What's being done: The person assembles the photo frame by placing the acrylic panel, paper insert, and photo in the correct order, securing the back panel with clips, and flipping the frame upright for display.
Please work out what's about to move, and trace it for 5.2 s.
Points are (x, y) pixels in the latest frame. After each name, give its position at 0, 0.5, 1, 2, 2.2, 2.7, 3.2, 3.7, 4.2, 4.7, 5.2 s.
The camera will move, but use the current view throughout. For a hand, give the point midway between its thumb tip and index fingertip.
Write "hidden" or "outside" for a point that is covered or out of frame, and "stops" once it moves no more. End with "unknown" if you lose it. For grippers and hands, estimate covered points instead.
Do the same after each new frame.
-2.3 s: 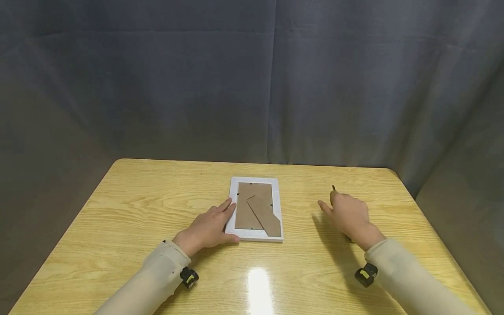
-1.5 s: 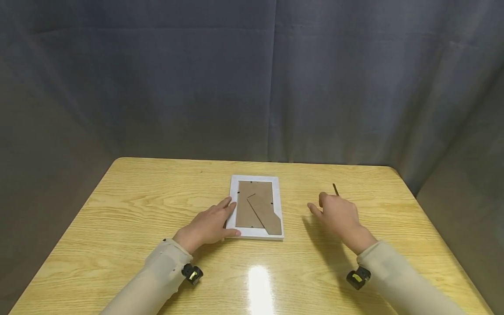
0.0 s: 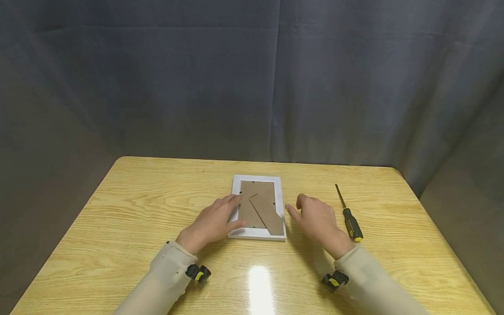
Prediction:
white photo frame: (257, 206) (257, 206) (257, 206) (257, 206) (257, 206) (257, 206) (258, 202) (260, 193) (259, 189) (267, 178) (281, 171)
left hand: (245, 206) (247, 200) (244, 195) (236, 201) (237, 205) (239, 207) (242, 200) (243, 187) (243, 184) (249, 178) (270, 188)
right hand: (291, 205) (285, 202) (279, 202) (276, 203) (276, 210) (276, 211) (276, 207) (275, 202) (274, 198) (267, 187) (269, 181)

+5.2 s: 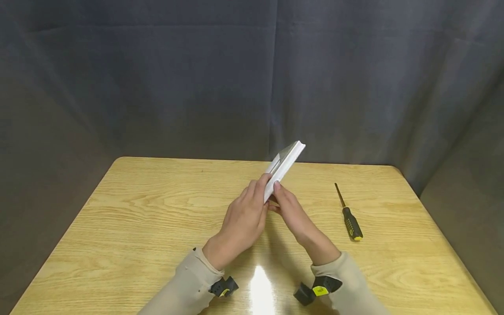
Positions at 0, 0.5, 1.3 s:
white photo frame: (280, 170) (270, 183) (270, 191)
left hand: (269, 187) (282, 204) (246, 177)
right hand: (268, 181) (275, 177) (283, 179)

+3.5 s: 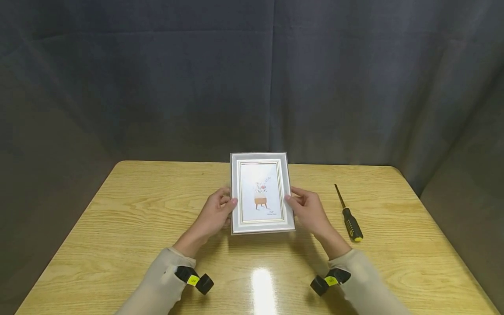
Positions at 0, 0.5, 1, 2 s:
white photo frame: (261, 192) (261, 198) (261, 202) (261, 204)
left hand: (238, 192) (240, 196) (242, 199) (242, 204)
right hand: (285, 190) (284, 195) (283, 201) (283, 204)

